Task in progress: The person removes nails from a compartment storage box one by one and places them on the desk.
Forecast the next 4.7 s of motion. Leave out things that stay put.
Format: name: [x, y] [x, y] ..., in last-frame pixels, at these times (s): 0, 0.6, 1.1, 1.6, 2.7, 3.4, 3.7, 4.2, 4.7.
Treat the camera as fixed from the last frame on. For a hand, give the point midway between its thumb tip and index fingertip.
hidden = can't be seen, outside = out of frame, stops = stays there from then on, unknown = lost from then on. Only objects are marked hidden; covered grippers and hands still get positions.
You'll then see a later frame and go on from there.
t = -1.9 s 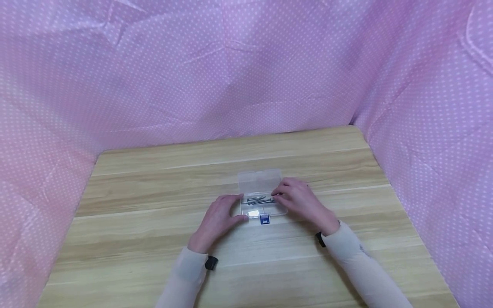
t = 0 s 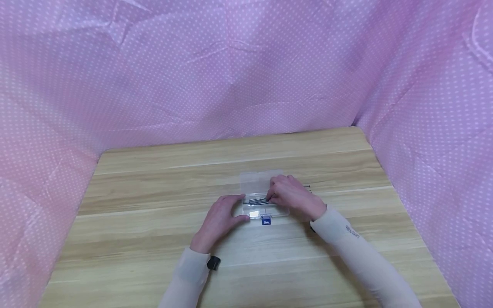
thin metal nail: hidden hidden [266, 199] [268, 198] [276, 196] [283, 194] [287, 194] [293, 192] [301, 192]
right hand: [267, 204] [268, 202] [268, 201] [270, 200] [281, 198] [289, 196] [294, 195] [300, 194] [307, 195]

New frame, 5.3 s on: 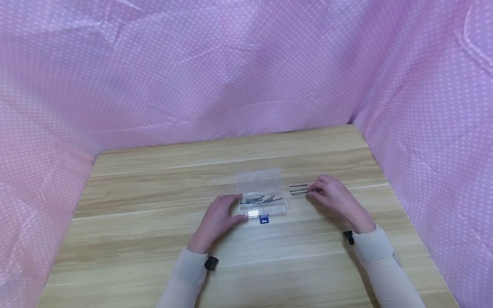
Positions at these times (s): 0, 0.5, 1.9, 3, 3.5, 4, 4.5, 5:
right hand: [309, 195] [307, 196] [306, 196] [301, 188] [288, 190] [270, 195] [259, 198] [253, 201]

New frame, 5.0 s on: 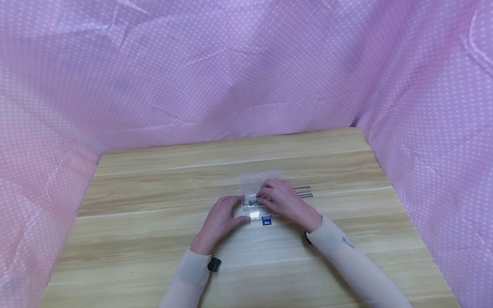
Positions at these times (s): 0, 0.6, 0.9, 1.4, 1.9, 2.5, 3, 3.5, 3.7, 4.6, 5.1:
thin metal nail: hidden hidden hidden hidden hidden [258, 201] [263, 199] [270, 198] [274, 197] [290, 193] [295, 194]
right hand: [256, 203] [255, 205] [256, 205] [255, 204] [256, 204] [259, 201] [265, 200] [274, 200] [277, 199] [292, 196] [297, 196]

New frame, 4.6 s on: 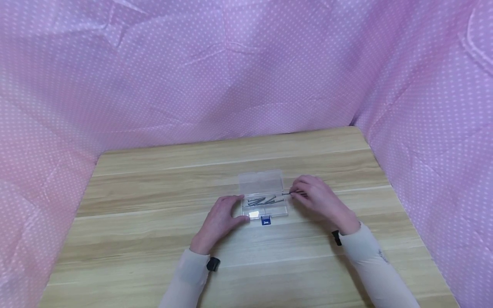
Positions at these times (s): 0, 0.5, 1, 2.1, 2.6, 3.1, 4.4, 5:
thin metal nail: [290, 193] [295, 194] [299, 194] [302, 197] [302, 199] [303, 199] [302, 202] hidden
right hand: [291, 196] [297, 196] [300, 197] [304, 200] [303, 200] [303, 201] [302, 201] [291, 198]

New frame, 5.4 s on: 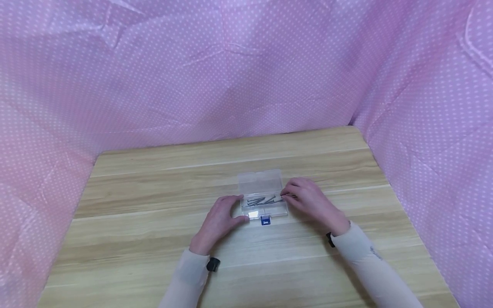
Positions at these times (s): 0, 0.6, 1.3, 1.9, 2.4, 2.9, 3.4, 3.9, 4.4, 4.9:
thin metal nail: hidden hidden hidden hidden hidden [264, 200] [267, 199] [270, 197] [276, 195] [284, 191]
right hand: [282, 199] [271, 200] [268, 205] [267, 205] [267, 204] [267, 202] [269, 201] [272, 199] [280, 197] [288, 193]

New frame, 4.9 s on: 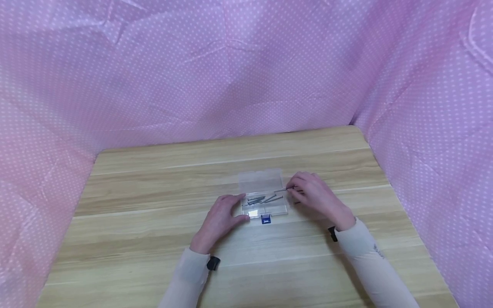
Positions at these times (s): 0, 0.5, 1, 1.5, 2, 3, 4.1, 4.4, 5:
thin metal nail: [283, 190] [289, 188] [294, 185] stops
right hand: [287, 192] [294, 189] [300, 186] [302, 183] [303, 182] [303, 182] stops

